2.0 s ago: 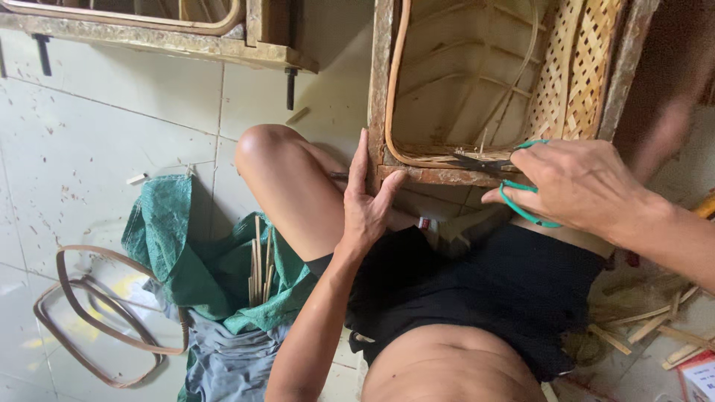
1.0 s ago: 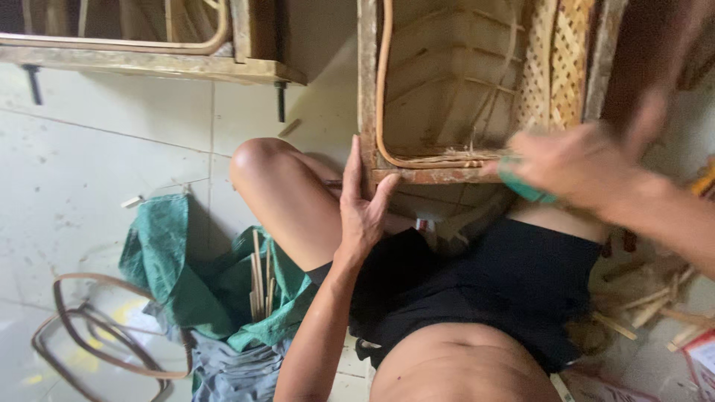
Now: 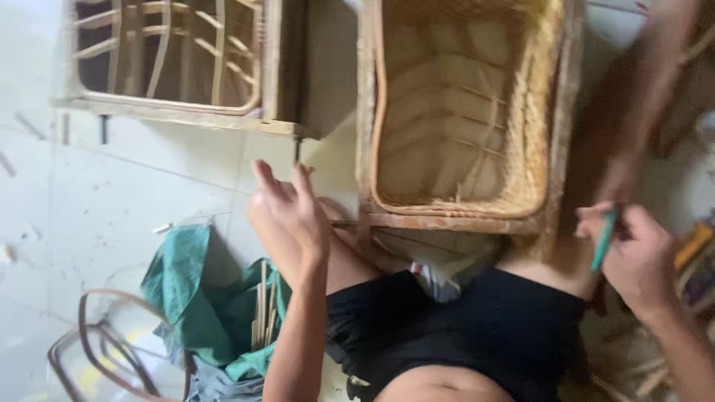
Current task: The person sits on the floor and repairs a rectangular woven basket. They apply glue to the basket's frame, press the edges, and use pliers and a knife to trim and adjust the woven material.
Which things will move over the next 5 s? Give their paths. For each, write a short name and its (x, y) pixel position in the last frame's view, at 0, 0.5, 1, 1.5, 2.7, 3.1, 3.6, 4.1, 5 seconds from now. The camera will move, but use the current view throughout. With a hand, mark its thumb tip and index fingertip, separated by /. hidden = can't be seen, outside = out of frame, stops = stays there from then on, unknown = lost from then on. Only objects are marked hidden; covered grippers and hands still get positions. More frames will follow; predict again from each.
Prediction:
green-handled scissors: (610, 223) (610, 210) (608, 243) (579, 211) (574, 216) (551, 206) (542, 204) (537, 202) (526, 208)
woven basket in wooden frame: (464, 103) (464, 103) (464, 103) (456, 104) (413, 101) (425, 118) stops
wooden frame with bare bamboo ribs: (181, 54) (179, 19) outside (195, 59) stops
left hand: (303, 181)/(269, 177) (211, 75)/(192, 113) outside/(108, 32) (378, 130)/(357, 97) (437, 208)/(433, 183) (444, 227)/(447, 175) (404, 227)/(397, 194) (403, 227)/(396, 194) (406, 198)/(407, 189)
right hand: (583, 215)/(591, 216) (589, 207)/(593, 217) (592, 229)/(588, 237) (567, 211)/(552, 206) (558, 238)/(591, 214) (539, 227)/(574, 203) (534, 226)/(572, 204) (527, 222)/(572, 206) (515, 224)/(557, 206)

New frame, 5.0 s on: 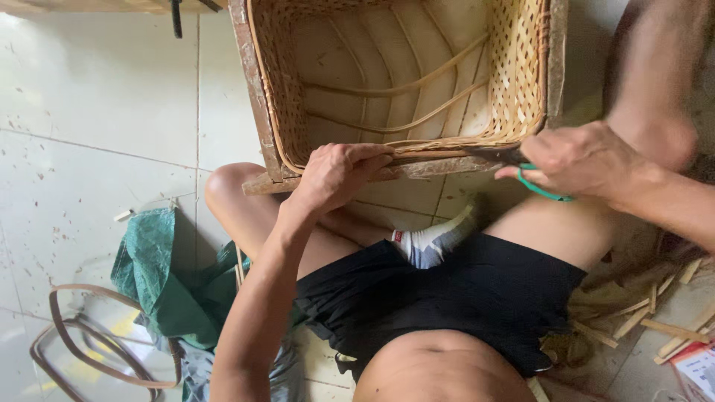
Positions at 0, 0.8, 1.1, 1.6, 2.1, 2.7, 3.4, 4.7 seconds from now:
green-handled scissors: (514, 159) (495, 150) (489, 153) (480, 155) (477, 154) (461, 146) (451, 150) (431, 155)
woven basket in wooden frame: (399, 67) (405, 66) (404, 66) (406, 69) (410, 71) (412, 70) (414, 72) (417, 75)
left hand: (384, 159)/(385, 148) (385, 156)/(382, 150) (382, 159)/(382, 152) (384, 158)/(383, 152) (381, 160)/(382, 154) (359, 203)/(336, 171) (354, 199)/(338, 168) (352, 198)/(340, 167)
right hand: (502, 177)/(546, 153) (490, 177)/(528, 145) (488, 179)/(530, 153) (479, 181)/(514, 151) (478, 182)/(510, 150) (462, 180)/(488, 135) (455, 182)/(481, 141) (438, 190)/(461, 154)

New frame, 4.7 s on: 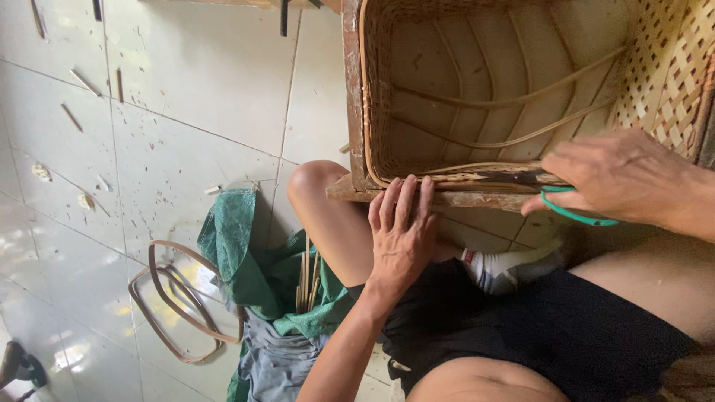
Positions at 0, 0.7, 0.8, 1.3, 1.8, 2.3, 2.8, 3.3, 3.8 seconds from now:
green-handled scissors: (532, 180) (512, 176) (504, 176) (503, 176) (482, 178) (487, 177) (480, 172) (478, 173) (489, 167)
woven basket in wooden frame: (527, 80) (529, 79) (527, 78) (521, 77) (515, 79) (505, 76) (497, 75) (496, 77) (508, 75)
left hand: (431, 213)/(426, 181) (435, 212)/(430, 179) (436, 213)/(429, 179) (434, 216)/(431, 181) (411, 219)/(389, 186) (411, 217)/(397, 186) (409, 214)/(399, 183) (409, 215)/(400, 183) (401, 204)/(371, 174)
right hand: (534, 221)/(571, 183) (507, 217)/(541, 175) (502, 216)/(537, 172) (500, 214)/(536, 176) (482, 214)/(512, 175) (490, 215)/(526, 177) (479, 206)/(517, 167) (481, 207)/(517, 172) (483, 205)/(524, 165)

